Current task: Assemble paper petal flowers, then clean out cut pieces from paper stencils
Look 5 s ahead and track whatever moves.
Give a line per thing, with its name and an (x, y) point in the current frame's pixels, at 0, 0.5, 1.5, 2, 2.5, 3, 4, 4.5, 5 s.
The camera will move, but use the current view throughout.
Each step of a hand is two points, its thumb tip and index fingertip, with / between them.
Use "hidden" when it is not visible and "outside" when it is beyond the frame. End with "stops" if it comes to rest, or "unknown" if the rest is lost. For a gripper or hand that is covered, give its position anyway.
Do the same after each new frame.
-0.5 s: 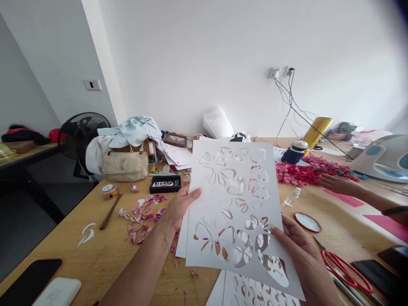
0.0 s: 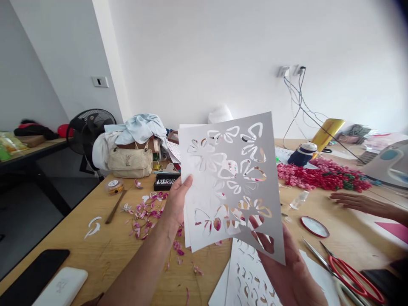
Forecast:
white butterfly stencil sheets: (231, 185) (231, 184) (234, 192) (234, 191) (233, 190) (236, 190) (240, 192) (242, 191) (238, 194)
left hand: (193, 177)/(196, 175) (190, 176)/(194, 172) (192, 177)/(195, 168) (191, 177)/(191, 165) (194, 180)/(187, 162) (205, 187)/(211, 181) (210, 191)/(217, 185) stops
right hand: (303, 253)/(275, 219) (253, 239)/(257, 220) (250, 241)/(246, 219) (246, 236)/(245, 219) (253, 240)/(249, 229) (240, 242)/(248, 220) (265, 255)/(253, 223) (266, 256)/(255, 223) (267, 252)/(252, 223)

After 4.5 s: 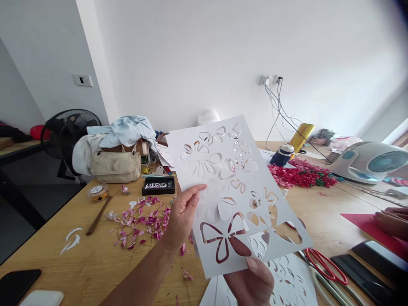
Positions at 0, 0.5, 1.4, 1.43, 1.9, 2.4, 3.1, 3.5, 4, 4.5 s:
white butterfly stencil sheets: (228, 192) (225, 195) (215, 178) (216, 178) (220, 179) (214, 176) (199, 171) (185, 159) (200, 168) (205, 167)
white wing-shaped paper cutout: hidden hidden (217, 210) (218, 210) (221, 214) (222, 216) (224, 224) (208, 251) (189, 262) (189, 262)
left hand: (199, 194)/(205, 187) (200, 195)/(206, 188) (193, 193)/(199, 183) (193, 194)/(200, 183) (198, 198)/(205, 187) (190, 191)/(195, 179) (182, 186)/(187, 173) (169, 180)/(171, 166) (178, 184)/(183, 171) (183, 187)/(189, 175)
right hand: (250, 254)/(241, 222) (251, 250)/(237, 222) (229, 227)/(224, 216) (229, 224)/(223, 215) (225, 213)/(228, 224) (229, 216)/(230, 226) (229, 218)/(229, 227) (217, 248)/(216, 254) (212, 237)/(203, 234) (207, 216)/(203, 212)

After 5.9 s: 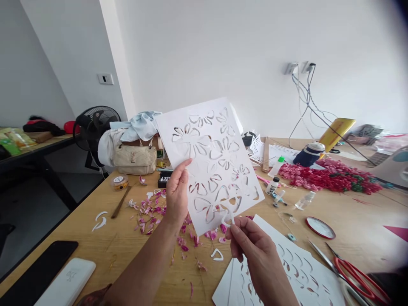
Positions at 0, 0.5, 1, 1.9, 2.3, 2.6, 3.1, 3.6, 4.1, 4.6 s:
white butterfly stencil sheets: (210, 163) (214, 165) (221, 170) (236, 179) (242, 181) (240, 183) (243, 185) (241, 190) (246, 189) (243, 190)
white looped paper cutout: (228, 218) (218, 252) (215, 256) stops
thin white paper cutout: hidden hidden hidden hidden hidden hidden (216, 189) (225, 186) (224, 188) (231, 181)
left hand: (186, 171)/(190, 160) (181, 170)/(180, 155) (191, 173)/(183, 156) (206, 179)/(202, 162) (206, 178)/(206, 163) (208, 179)/(209, 165) (207, 177)/(208, 162) (213, 183)/(213, 168) (224, 194)/(223, 173) (223, 193)/(223, 173)
right hand: (231, 221)/(230, 233) (225, 251)/(226, 260) (230, 226)/(223, 228) (221, 187)/(216, 179) (221, 187)/(212, 182) (222, 187)/(215, 189) (233, 190)/(224, 194) (235, 184)/(231, 188) (234, 183)/(234, 185) (242, 178)/(242, 175)

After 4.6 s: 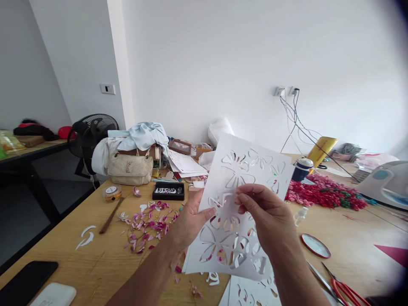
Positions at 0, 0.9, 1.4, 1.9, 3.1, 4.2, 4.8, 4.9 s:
white butterfly stencil sheets: (240, 207) (232, 202) (231, 201) (230, 203) (207, 178) (231, 196) (234, 198) (235, 199)
thin white paper cutout: (228, 197) (217, 202) (216, 201) (226, 205) (209, 264) hidden hidden hidden
right hand: (239, 195)/(239, 191) (225, 201)/(221, 204) (226, 205)/(215, 201) (237, 204)/(231, 208) (219, 264)/(211, 271) (228, 204)/(227, 195) (242, 206)/(236, 201) (244, 206)/(236, 201)

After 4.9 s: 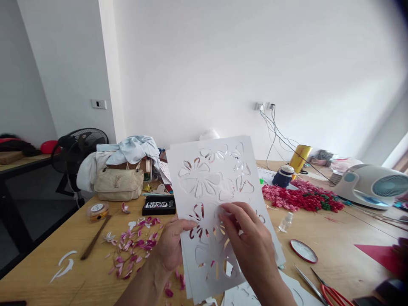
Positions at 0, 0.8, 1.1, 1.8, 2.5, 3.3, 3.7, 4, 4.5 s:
left hand: (197, 225)/(203, 217) (195, 216)/(203, 207) (197, 216)/(200, 202) (196, 213)/(199, 200) (199, 216)/(203, 204) (198, 216)/(203, 205) (195, 214)/(196, 200) (195, 216)/(199, 202) (195, 220)/(208, 218)
right hand: (227, 215)/(221, 211) (224, 220)/(220, 210) (224, 218)/(220, 211) (221, 216)/(222, 222) (218, 223)/(215, 224) (229, 217)/(226, 216) (234, 224)/(228, 221) (230, 223)/(224, 218) (225, 226)/(227, 220)

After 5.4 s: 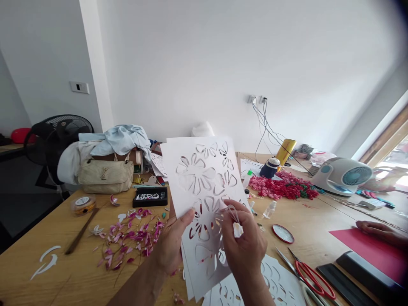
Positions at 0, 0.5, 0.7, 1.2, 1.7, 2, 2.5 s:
white butterfly stencil sheets: (207, 204) (206, 204) (197, 193) (177, 179) (204, 201) (205, 200) (183, 177)
white butterfly paper cutout: (231, 213) (222, 212) (240, 210) (193, 274) hidden hidden hidden
left hand: (193, 211)/(201, 201) (191, 207)/(199, 201) (178, 199)/(181, 190) (161, 191)/(163, 180) (182, 203)/(192, 194) (180, 201)/(190, 195) (166, 191)/(167, 180)
right hand: (228, 215)/(226, 219) (224, 210)/(225, 208) (240, 209)/(242, 207) (210, 265)/(198, 263) (199, 230)/(201, 202) (229, 257)/(223, 230) outside

